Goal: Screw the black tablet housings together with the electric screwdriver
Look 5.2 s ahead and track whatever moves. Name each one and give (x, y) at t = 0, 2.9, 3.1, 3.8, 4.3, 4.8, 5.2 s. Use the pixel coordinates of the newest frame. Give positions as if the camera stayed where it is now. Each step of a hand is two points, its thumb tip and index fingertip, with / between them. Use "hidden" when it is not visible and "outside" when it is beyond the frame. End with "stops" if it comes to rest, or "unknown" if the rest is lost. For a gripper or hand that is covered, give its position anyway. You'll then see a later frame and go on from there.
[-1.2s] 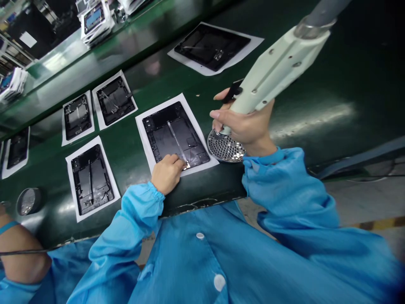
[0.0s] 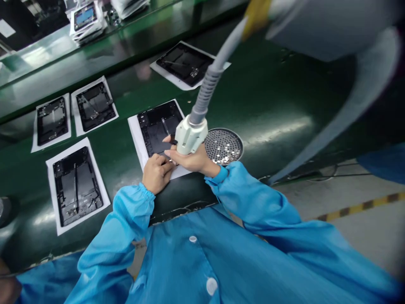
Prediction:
white electric screwdriver: (191, 135) (188, 144) (186, 152) (212, 115) (191, 129) (191, 132) (188, 129)
black tablet housing on white sheet: (161, 131) (161, 131) (161, 131) (134, 137) (75, 91) stops
black tablet housing on white sheet: (95, 106) (95, 106) (95, 106) (95, 106) (47, 116) (46, 120) (59, 117)
right hand: (164, 152)/(164, 144) (159, 165)/(160, 156) (158, 169)/(159, 160) (175, 139)/(179, 128) (167, 142)/(167, 135) stops

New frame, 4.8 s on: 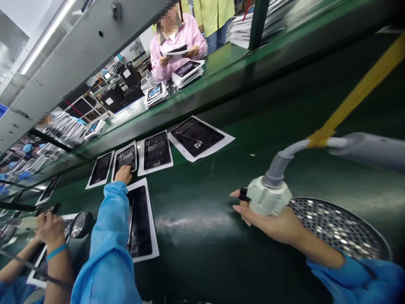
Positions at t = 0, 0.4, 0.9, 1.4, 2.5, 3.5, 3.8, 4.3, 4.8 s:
white electric screwdriver: (267, 198) (265, 195) (357, 171) outside (375, 172) (352, 166) (371, 171) (392, 176) (309, 193)
black tablet housing on white sheet: (125, 160) (138, 166) (223, 216) (228, 197) (242, 205) stops
left hand: (128, 173)/(131, 170) (136, 182)/(140, 177) (229, 246)/(231, 240) (217, 228)/(229, 229) (235, 246)/(244, 243) (222, 206)/(218, 206) (237, 223)/(233, 226) (241, 232)/(235, 232) (233, 226)/(241, 225)
right hand: (232, 205)/(230, 195) (232, 204)/(231, 194) (294, 194)/(284, 167) (315, 190)/(330, 184) (290, 182)/(297, 175) (283, 179)/(286, 169) (276, 181)/(288, 173) (276, 186)/(292, 179) (242, 205)/(247, 190)

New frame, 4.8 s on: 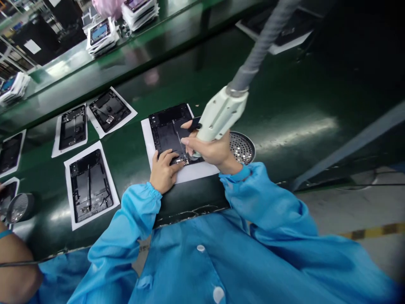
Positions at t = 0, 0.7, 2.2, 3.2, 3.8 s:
white electric screwdriver: (220, 117) (196, 141) (239, 97) (197, 145) (202, 128)
black tablet housing on white sheet: (176, 135) (176, 135) (176, 135) (176, 135) (144, 115)
left hand: (179, 168)/(185, 165) (180, 167)/(184, 166) (104, 172)/(100, 158) (163, 157)/(157, 165) (129, 123)/(125, 122)
right hand: (179, 139)/(184, 127) (169, 156)/(170, 150) (200, 117)/(207, 111) (165, 166)/(170, 158) (175, 146)/(179, 137)

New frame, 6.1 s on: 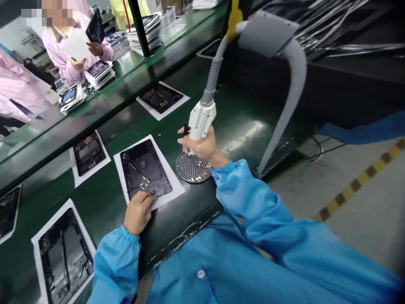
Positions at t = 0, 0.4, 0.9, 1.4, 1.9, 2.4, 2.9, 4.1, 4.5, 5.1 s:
white electric screwdriver: (201, 121) (195, 126) (193, 128) (199, 128) (204, 125) (204, 125) (165, 157) (185, 128) (184, 130) (183, 132)
left hand: (152, 199)/(158, 198) (164, 201)/(166, 197) (159, 190)/(161, 187) (157, 181)/(156, 183) (165, 193)/(166, 193) (165, 200)/(167, 196) (165, 193)/(167, 189) (163, 196)/(165, 193) stops
right hand: (177, 140)/(181, 134) (176, 143)/(177, 138) (173, 145)/(176, 140) (175, 146)/(179, 139) (176, 147)/(180, 140) (171, 150)/(177, 140) (146, 178)/(146, 170) (164, 148)/(167, 142) (164, 150)/(167, 144) (165, 151)/(166, 145)

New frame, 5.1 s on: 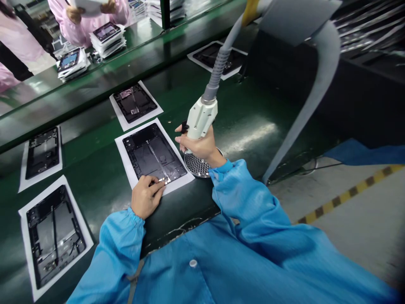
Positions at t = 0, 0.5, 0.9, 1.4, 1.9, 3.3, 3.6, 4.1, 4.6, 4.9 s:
white electric screwdriver: (201, 119) (215, 114) (168, 155) (178, 150) (182, 142) (147, 148) (147, 146) (175, 129) (215, 105) (216, 108)
black tablet housing on white sheet: (154, 156) (154, 156) (154, 156) (154, 156) (118, 155) (59, 132) stops
black tablet housing on white sheet: (135, 102) (135, 102) (135, 102) (135, 102) (135, 102) (104, 107) (105, 109) (110, 120) (149, 152) (148, 155)
left hand: (164, 186)/(165, 183) (163, 188)/(161, 184) (141, 178)/(142, 177) (142, 179)/(135, 189) (95, 170)/(91, 176) (112, 127)/(117, 126) (114, 131)/(116, 130) (123, 136)/(125, 137) (162, 179)/(163, 176) (161, 183)/(165, 181)
right hand: (176, 138)/(178, 132) (172, 142)/(175, 133) (144, 177)/(146, 167) (150, 172)/(151, 162) (158, 162)/(160, 153) (139, 166)/(140, 156) (139, 163)/(139, 154) unknown

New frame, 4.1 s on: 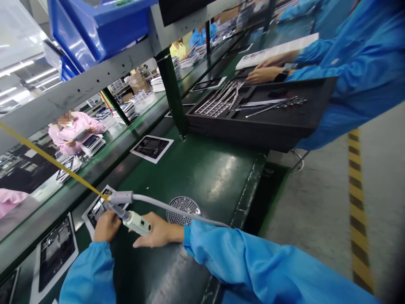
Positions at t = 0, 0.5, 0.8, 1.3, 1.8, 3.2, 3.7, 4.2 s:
white electric screwdriver: (152, 203) (168, 178) (172, 178) (169, 180) (168, 182) (152, 214) (152, 225) (163, 191)
black tablet housing on white sheet: (103, 211) (140, 230) stops
left hand: (118, 218)/(120, 218) (162, 256)/(164, 251) (163, 262)/(168, 256) (148, 254)/(147, 247) (146, 247)/(148, 247) (164, 254)/(166, 246) (165, 256)/(168, 247) (168, 258)/(165, 244)

